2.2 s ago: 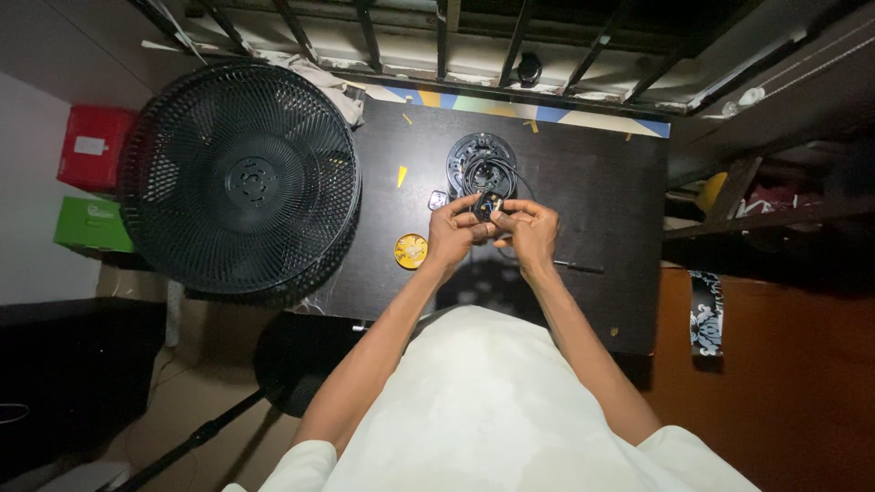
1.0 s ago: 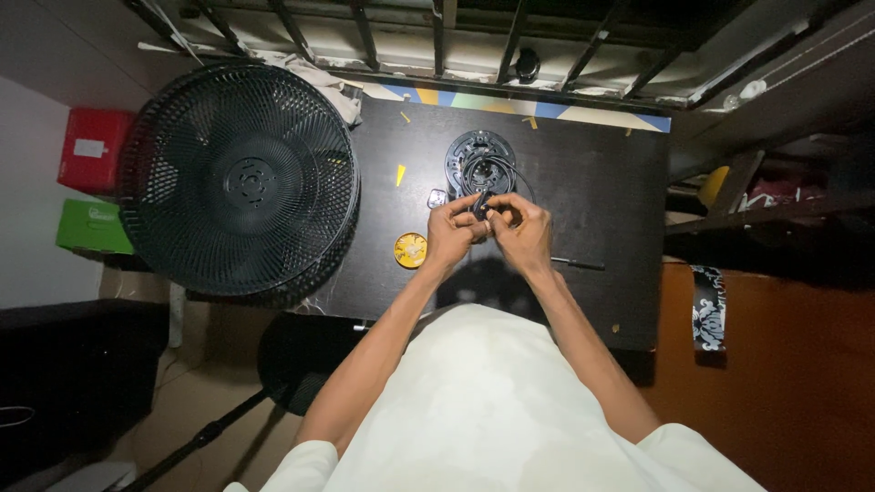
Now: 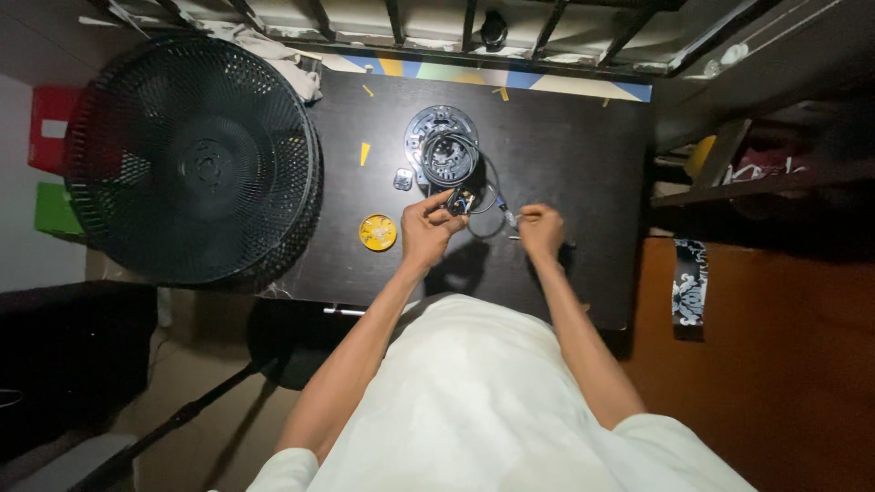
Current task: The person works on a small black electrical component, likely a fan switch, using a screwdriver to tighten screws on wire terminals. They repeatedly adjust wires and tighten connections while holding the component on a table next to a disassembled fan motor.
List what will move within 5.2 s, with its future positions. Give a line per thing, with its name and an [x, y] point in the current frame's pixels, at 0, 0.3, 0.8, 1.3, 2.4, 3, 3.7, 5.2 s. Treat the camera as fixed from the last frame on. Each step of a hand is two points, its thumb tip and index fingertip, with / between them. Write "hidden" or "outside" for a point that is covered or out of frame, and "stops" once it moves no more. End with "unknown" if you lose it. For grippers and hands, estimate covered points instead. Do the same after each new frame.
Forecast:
black electrical plug on a cord: [459, 202] [458, 201] [432, 191] stops
small blue and clear screwdriver: [507, 215] [506, 206] [487, 185] [453, 203] [446, 202] stops
left hand: [465, 220]/[456, 190] [462, 219]/[451, 189] [440, 207]/[426, 179] stops
right hand: [524, 216]/[524, 212] [510, 212]/[516, 208] [505, 191]/[496, 185] [461, 198]/[458, 194] [447, 200]/[456, 174] [447, 205]/[458, 164] [449, 200]/[455, 162] [452, 187]/[457, 166]

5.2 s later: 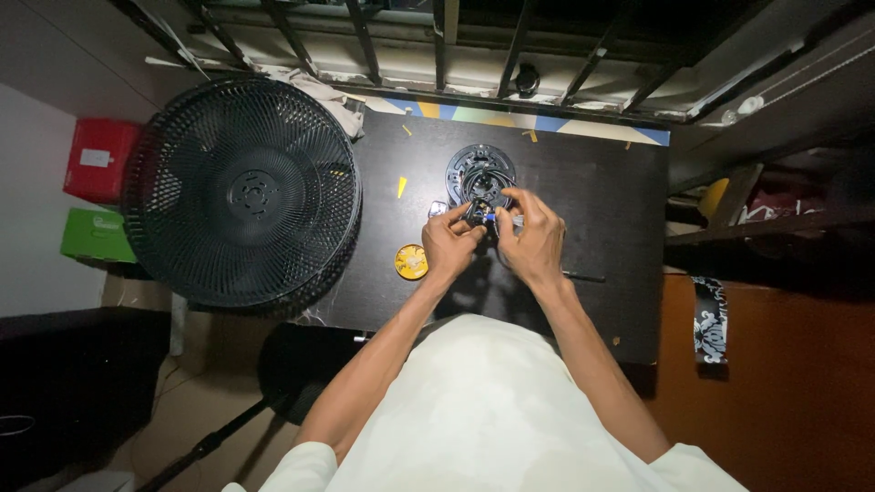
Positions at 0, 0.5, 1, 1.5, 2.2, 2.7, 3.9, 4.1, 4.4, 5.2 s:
small blue and clear screwdriver: [498, 219] [497, 217] [499, 219] [500, 221] [499, 219] [517, 205] [505, 220] stops
left hand: [483, 228]/[469, 202] [480, 228]/[465, 203] [481, 230]/[467, 204] [484, 230]/[471, 204] [481, 230]/[468, 203] [482, 222]/[469, 197] [468, 208]/[472, 200] stops
right hand: [500, 210]/[506, 190] [499, 221]/[500, 185] [498, 214]/[511, 185] [501, 208]/[509, 196] [500, 212]/[506, 201] [523, 210]/[527, 212] [486, 222]/[488, 221] stops

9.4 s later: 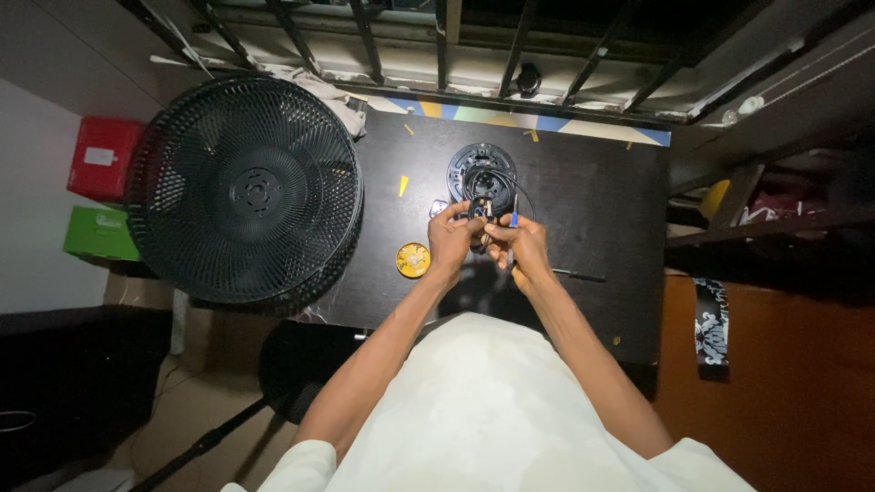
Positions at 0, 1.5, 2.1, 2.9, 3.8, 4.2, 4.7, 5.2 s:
small blue and clear screwdriver: [514, 223] [510, 225] [513, 225] [515, 227] [509, 220] [504, 215] [501, 215] [500, 206]
right hand: [490, 226]/[497, 223] [484, 231]/[494, 233] [485, 230]/[496, 234] [488, 229]/[497, 230] [505, 222]/[508, 208] [498, 218]/[503, 205] [503, 208]/[510, 198] [502, 196]/[513, 179]

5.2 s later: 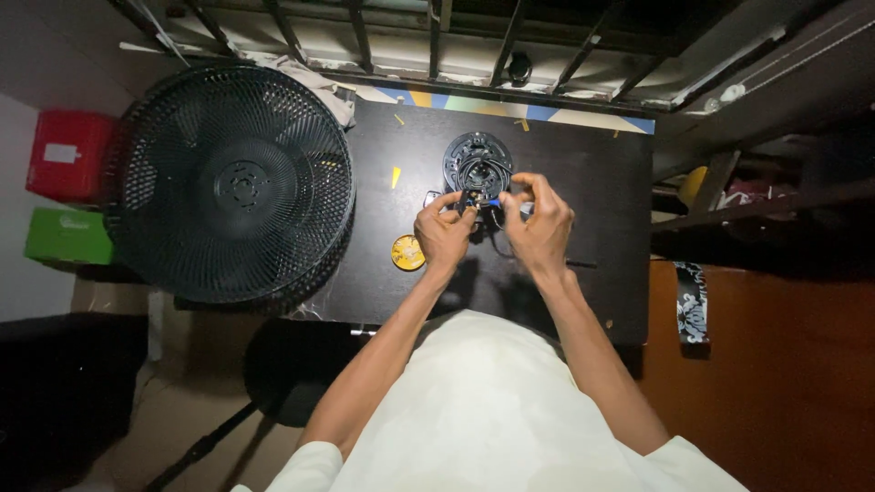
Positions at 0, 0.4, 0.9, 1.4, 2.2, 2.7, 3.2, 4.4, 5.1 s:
small blue and clear screwdriver: [502, 205] [388, 145] [311, 61] [364, 74] [580, 203] [569, 209] [541, 185] [556, 184] [558, 219]
right hand: [504, 195]/[515, 177] [498, 192]/[509, 162] [493, 183]/[502, 160] [496, 188]/[503, 158] [502, 187]/[512, 166] [498, 190]/[506, 168] [498, 186]/[505, 172] [511, 188]/[514, 187] [531, 230]/[539, 225]

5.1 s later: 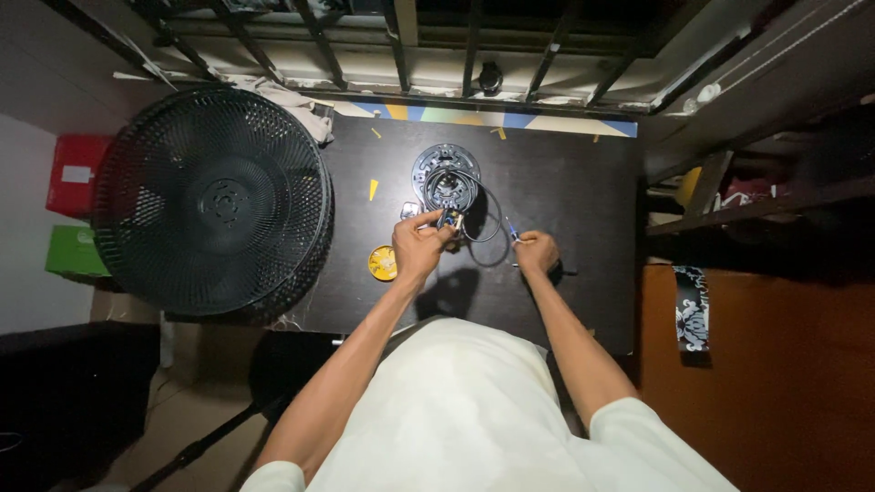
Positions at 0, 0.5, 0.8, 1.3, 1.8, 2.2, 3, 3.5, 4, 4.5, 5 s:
small blue and clear screwdriver: [514, 235] [498, 245] [498, 245] [498, 245] [498, 245] [498, 245] [498, 245] [498, 245] hidden hidden hidden
long black-handled screwdriver: [558, 271] [541, 269] [527, 259] [477, 243] [496, 224] [506, 221] [489, 226] [486, 222] [475, 224] [475, 224] [482, 218]
right hand: [515, 240]/[522, 235] [536, 273]/[534, 265] [515, 257]/[516, 251] [492, 231]/[478, 220] [511, 229]/[514, 211] [529, 208]/[522, 210] [487, 221]/[485, 212] [494, 215]/[484, 207] [481, 219]/[488, 198] [479, 212]/[489, 201] [480, 207]/[486, 205]

